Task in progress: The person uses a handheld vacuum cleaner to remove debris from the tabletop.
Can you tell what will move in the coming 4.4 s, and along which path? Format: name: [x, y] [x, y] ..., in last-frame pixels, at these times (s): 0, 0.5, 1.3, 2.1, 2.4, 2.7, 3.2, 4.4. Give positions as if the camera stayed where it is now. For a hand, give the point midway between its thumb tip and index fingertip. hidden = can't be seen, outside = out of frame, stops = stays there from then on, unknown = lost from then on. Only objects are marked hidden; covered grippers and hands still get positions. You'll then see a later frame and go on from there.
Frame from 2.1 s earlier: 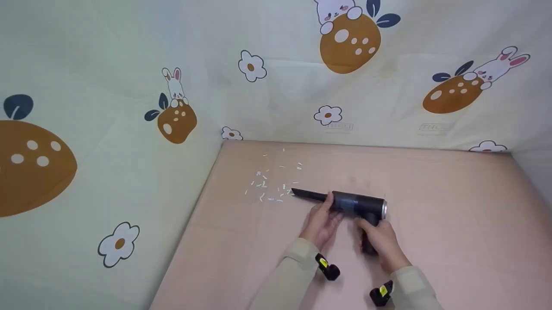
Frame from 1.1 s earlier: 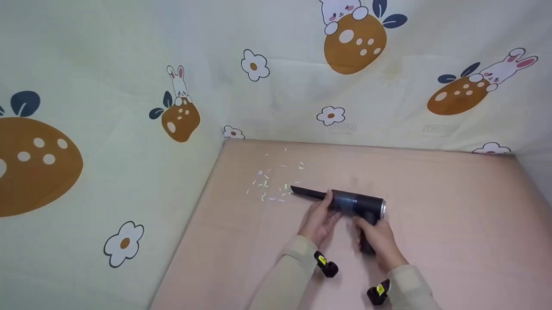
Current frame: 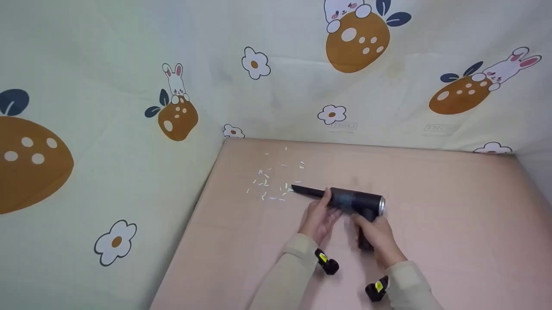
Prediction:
black handheld vacuum cleaner: [352, 201] [346, 199] [343, 203] [340, 204] [339, 203] [336, 203] [332, 203] [321, 201]
left hand: [328, 193] [322, 193] [319, 198] [316, 200] [315, 199] [312, 199] [308, 198] [297, 197]
right hand: [352, 223] [347, 221] [346, 225] [342, 225] [340, 225] [338, 225] [335, 223] [323, 224]

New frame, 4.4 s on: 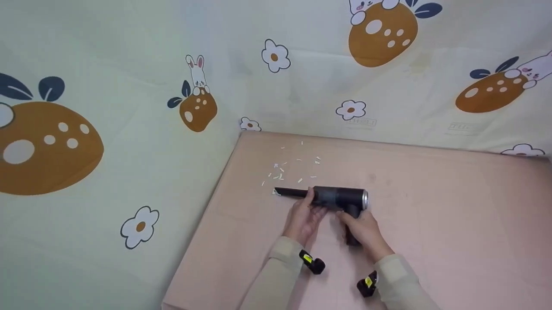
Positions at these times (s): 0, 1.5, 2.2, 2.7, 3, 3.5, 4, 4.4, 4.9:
black handheld vacuum cleaner: [336, 197] [346, 200] [354, 201] stops
left hand: [312, 192] [321, 194] [327, 195] [320, 195] [312, 192] [295, 190] [288, 190] [285, 189] [287, 185]
right hand: [337, 219] [348, 221] [355, 223] stops

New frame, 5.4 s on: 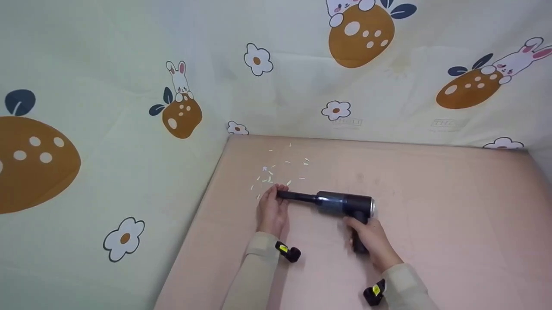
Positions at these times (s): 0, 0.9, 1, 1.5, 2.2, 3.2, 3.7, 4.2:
left hand: [273, 188] [272, 190] [272, 190] [286, 191] [309, 194] [326, 192] stops

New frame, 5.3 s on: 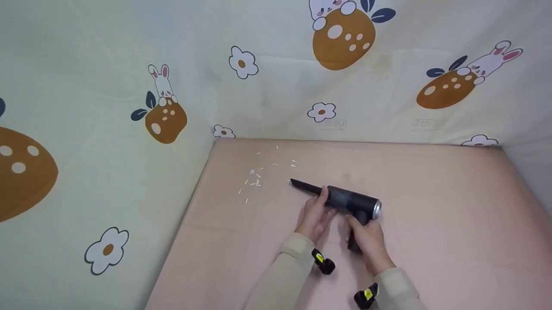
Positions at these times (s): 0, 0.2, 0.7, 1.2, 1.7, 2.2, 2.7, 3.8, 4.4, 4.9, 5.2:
black handheld vacuum cleaner: [348, 200] [351, 200] [346, 197] [347, 196] [347, 194] [347, 190] [347, 189] [346, 188] [344, 185] stops
left hand: [324, 191] [326, 191] [322, 189] [325, 187] [325, 183] [325, 182] [326, 179] [324, 176] [323, 174] stops
right hand: [344, 224] [347, 224] [342, 220] [344, 218] [342, 214] [344, 211] [344, 208] [342, 205] [341, 201] stops

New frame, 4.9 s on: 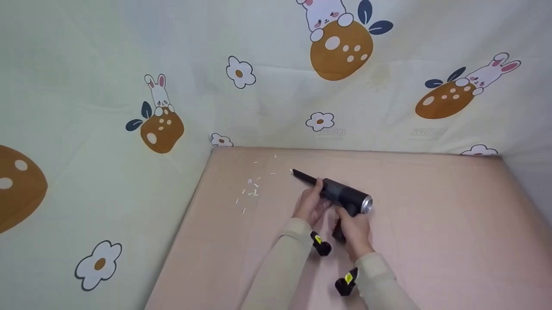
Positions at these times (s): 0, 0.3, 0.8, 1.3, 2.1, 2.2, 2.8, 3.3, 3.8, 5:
black handheld vacuum cleaner: [342, 194] [340, 194] [341, 196] [336, 197] [340, 196] [339, 196] [333, 193] [328, 193] [324, 191] [318, 188]
left hand: [321, 183] [319, 183] [318, 186] [313, 188] [317, 186] [317, 186] [310, 185] [305, 184] [301, 183] [296, 181]
right hand: [337, 213] [337, 213] [338, 214] [333, 217] [338, 214] [337, 214] [332, 210] [325, 211] [323, 209] [317, 206]

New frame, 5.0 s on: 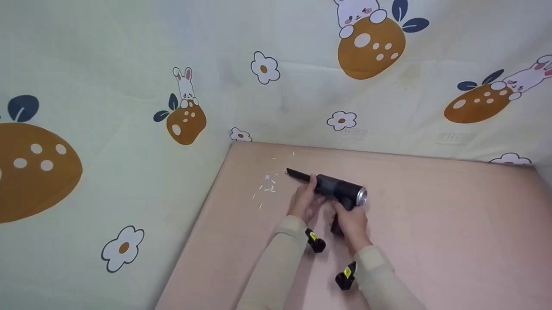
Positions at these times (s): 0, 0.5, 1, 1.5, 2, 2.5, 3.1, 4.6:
black handheld vacuum cleaner: [336, 188] [337, 193] [331, 194] [329, 195] [328, 198] [327, 200] [325, 203] [326, 210]
left hand: [314, 179] [313, 185] [307, 187] [305, 188] [304, 192] [303, 195] [299, 199] [296, 207]
right hand: [334, 206] [336, 211] [330, 214] [329, 216] [330, 218] [330, 219] [328, 223] [330, 226]

